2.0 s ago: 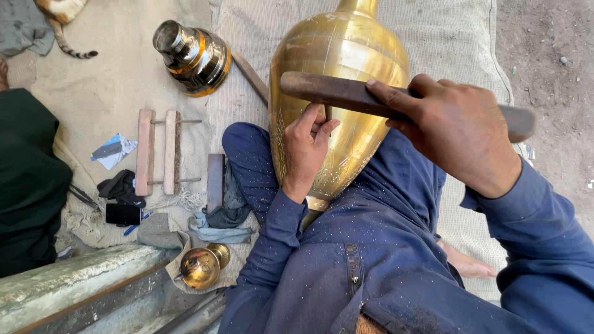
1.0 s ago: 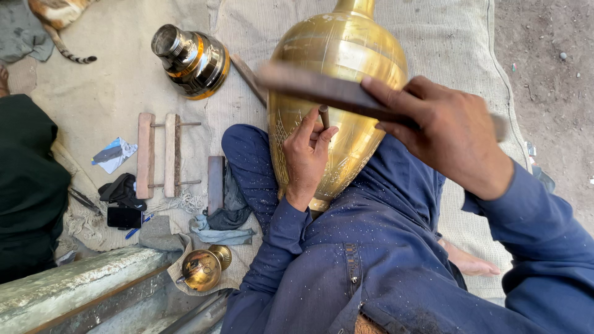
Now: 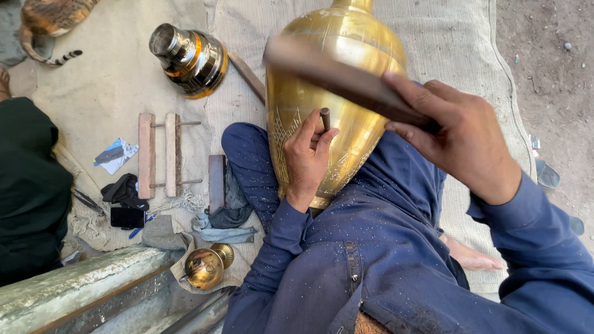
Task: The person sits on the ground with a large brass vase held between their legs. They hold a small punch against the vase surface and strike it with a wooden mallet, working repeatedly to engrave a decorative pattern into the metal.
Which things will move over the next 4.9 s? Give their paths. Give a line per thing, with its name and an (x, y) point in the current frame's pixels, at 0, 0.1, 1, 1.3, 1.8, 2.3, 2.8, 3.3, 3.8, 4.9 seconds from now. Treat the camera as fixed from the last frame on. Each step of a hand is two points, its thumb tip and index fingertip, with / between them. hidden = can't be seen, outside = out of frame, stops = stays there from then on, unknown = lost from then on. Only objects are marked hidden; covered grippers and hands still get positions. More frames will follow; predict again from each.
wooden mallet stick: (376, 93) (421, 132) (470, 123) (457, 115) (446, 114) (462, 122) (462, 123) (430, 126) (439, 122) (434, 140)
small metal punch: (326, 121) (326, 125) (373, 93) (377, 95) (376, 96) (375, 98) (374, 99) (373, 102) (373, 108) (371, 112)
left hand: (336, 131)/(323, 108) (335, 130)/(326, 112) (373, 111)/(384, 77) (375, 110)/(387, 79) (371, 112)/(386, 82) (373, 114)/(387, 83) (370, 116)/(384, 85) (369, 117)/(382, 86) (368, 124)/(385, 93) (368, 127)/(383, 97)
right hand: (390, 134)/(386, 78) (413, 160)/(403, 112) (426, 149)/(434, 137) (438, 143)/(447, 131) (431, 149)/(444, 138) (429, 151)/(442, 144) (429, 149)/(440, 145) (425, 156)/(438, 149) (423, 159)/(440, 151) (417, 170)/(434, 164)

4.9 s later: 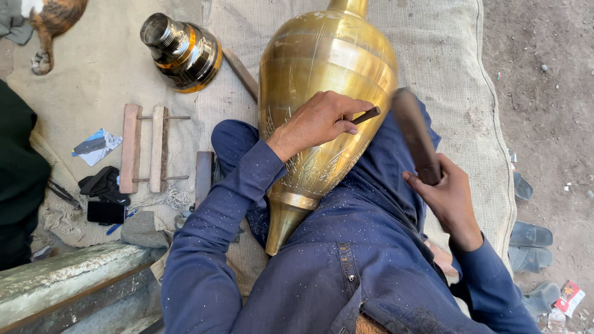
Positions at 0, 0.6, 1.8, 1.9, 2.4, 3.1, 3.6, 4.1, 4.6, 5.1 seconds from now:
wooden mallet stick: (421, 148) (413, 156) (424, 167) (416, 167) (414, 163) (433, 171) (411, 170) (415, 162) (416, 158) (408, 122)
small metal punch: (363, 118) (362, 120) (357, 125) (357, 127) (353, 128) (351, 132) (280, 113) (281, 132) (281, 131) (301, 107)
left hand: (360, 132)/(376, 104) (355, 134)/(373, 109) (352, 140)/(369, 115) (350, 141)/(367, 117) (349, 143)/(366, 119) (346, 145)/(363, 123) (294, 119)/(280, 98) (293, 135)/(281, 118) (291, 134)/(281, 119) (312, 116)/(301, 89)
right hand: (405, 177)/(421, 172) (403, 179)/(416, 173) (396, 184)/(413, 176) (397, 184)/(414, 182) (392, 187)/(414, 183) (390, 181)/(408, 176) (388, 170)/(401, 165) (392, 158)/(399, 161) (395, 162)/(406, 156) (392, 148)/(413, 110)

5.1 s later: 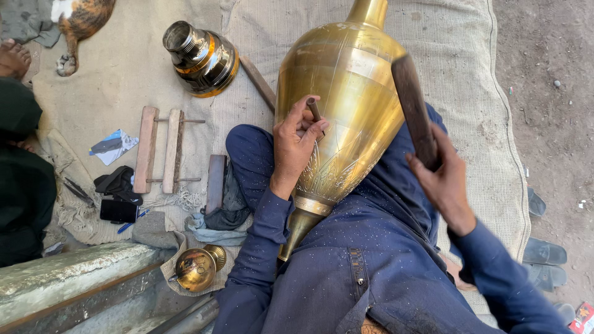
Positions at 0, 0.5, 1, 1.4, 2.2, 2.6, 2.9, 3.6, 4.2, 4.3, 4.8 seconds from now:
wooden mallet stick: (421, 132) (377, 89) (408, 106) (416, 111) (390, 103) (386, 106) (408, 126) (412, 126) (402, 127) (404, 127) (386, 120)
small metal punch: (316, 114) (317, 113) (321, 119) (321, 121) (323, 119) (324, 124) (327, 129) (326, 132) stops
left hand: (326, 123)/(316, 96) (327, 121)/(315, 95) (331, 122)/(318, 101) (331, 124)/(317, 103) (333, 130)/(321, 106) (333, 133)/(320, 108) (335, 134)/(323, 112) (337, 136)/(325, 113) (335, 140)/(323, 119) stops
right hand: (405, 158)/(427, 121) (376, 111)/(355, 65) (387, 120)/(364, 86) (392, 125)/(371, 89) (387, 128)/(373, 80) (382, 132)/(370, 83) (388, 144)/(371, 106) (389, 144)/(373, 105) (390, 150)/(374, 110) (388, 148)/(372, 107) (389, 148)/(382, 99)

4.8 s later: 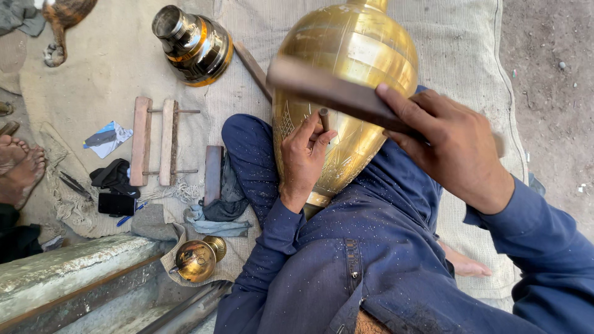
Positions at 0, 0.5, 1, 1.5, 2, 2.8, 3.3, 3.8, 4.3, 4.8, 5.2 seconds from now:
wooden mallet stick: (385, 109) (400, 125) (408, 132) (391, 129) (418, 114) (404, 64) (443, 80) (412, 77) (424, 90) (439, 92) (444, 95)
small metal punch: (325, 122) (326, 126) (326, 132) (328, 135) (314, 110) (316, 107) (317, 110) (317, 112) (317, 114) (318, 117) (319, 121)
left hand: (335, 132)/(324, 107) (334, 136)/(324, 116) (336, 136)/(328, 122) (337, 139)/(328, 133) (323, 117)/(311, 95) (326, 117)/(313, 91) (328, 120)/(318, 98) (327, 122)/(315, 98) (328, 125)/(319, 101) stops
right hand: (388, 137)/(380, 86) (390, 151)/(377, 105) (392, 151)/(377, 111) (387, 155)/(381, 104) (413, 130)/(407, 77) (404, 102)/(384, 36) (434, 101)/(405, 60) (413, 114)/(395, 55) (425, 118)/(397, 63) (426, 120)/(400, 70) (428, 119)/(399, 75)

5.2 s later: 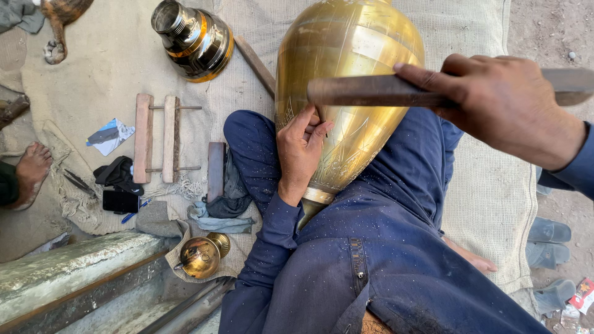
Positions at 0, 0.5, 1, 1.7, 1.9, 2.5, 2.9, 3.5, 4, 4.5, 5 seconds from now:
wooden mallet stick: (450, 89) (421, 94) (416, 91) (438, 102) (426, 99) (417, 96) (419, 97) (441, 108) (417, 105) (422, 113) (454, 95)
small metal punch: (322, 116) (321, 115) (323, 117) (323, 122) (323, 121) (322, 124) (323, 126) (324, 129) (323, 132) (325, 133) (318, 94)
left hand: (331, 124)/(319, 96) (330, 125)/(320, 102) (332, 127)/(322, 103) (331, 130)/(322, 110) (332, 131)/(322, 110) (331, 134)/(322, 111) (332, 135)/(322, 114) (332, 138)/(322, 115) (333, 141)/(324, 122) (334, 142)/(326, 124) (330, 102)/(320, 79)
right hand: (433, 114)/(404, 69) (418, 129)/(399, 69) (420, 125)/(397, 56) (431, 125)/(406, 83) (430, 126)/(406, 75) (425, 130)/(408, 76) (420, 134)/(404, 76) (429, 134)/(400, 89) (419, 139)/(403, 81) (424, 147)/(405, 91) (434, 114)/(423, 66)

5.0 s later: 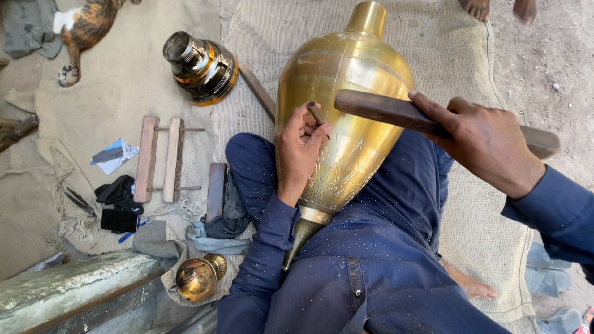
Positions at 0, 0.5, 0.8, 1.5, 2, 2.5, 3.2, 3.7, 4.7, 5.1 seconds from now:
wooden mallet stick: (445, 122) (431, 88) (422, 91) (453, 122) (455, 125) (443, 122) (427, 125) (430, 132) (442, 163) (437, 162)
small metal punch: (317, 119) (324, 116) (325, 116) (327, 124) (327, 127) (327, 129) (326, 130) (325, 131) (285, 140) (286, 140)
left hand: (328, 126)/(319, 105) (333, 128)/(323, 102) (335, 130)/(322, 105) (336, 132)/(325, 112) (338, 135)/(323, 107) (336, 137)/(323, 114) (337, 139)/(327, 116) (335, 143)/(327, 122) (295, 141)/(282, 129) (294, 140)/(282, 128)
right hand: (427, 139)/(415, 95) (417, 111)/(405, 59) (417, 119)/(397, 62) (423, 143)/(402, 98) (423, 147)/(405, 98) (419, 149)/(406, 96) (419, 158)/(408, 99) (416, 164)/(406, 104) (420, 170)/(433, 172) (416, 154)/(425, 161)

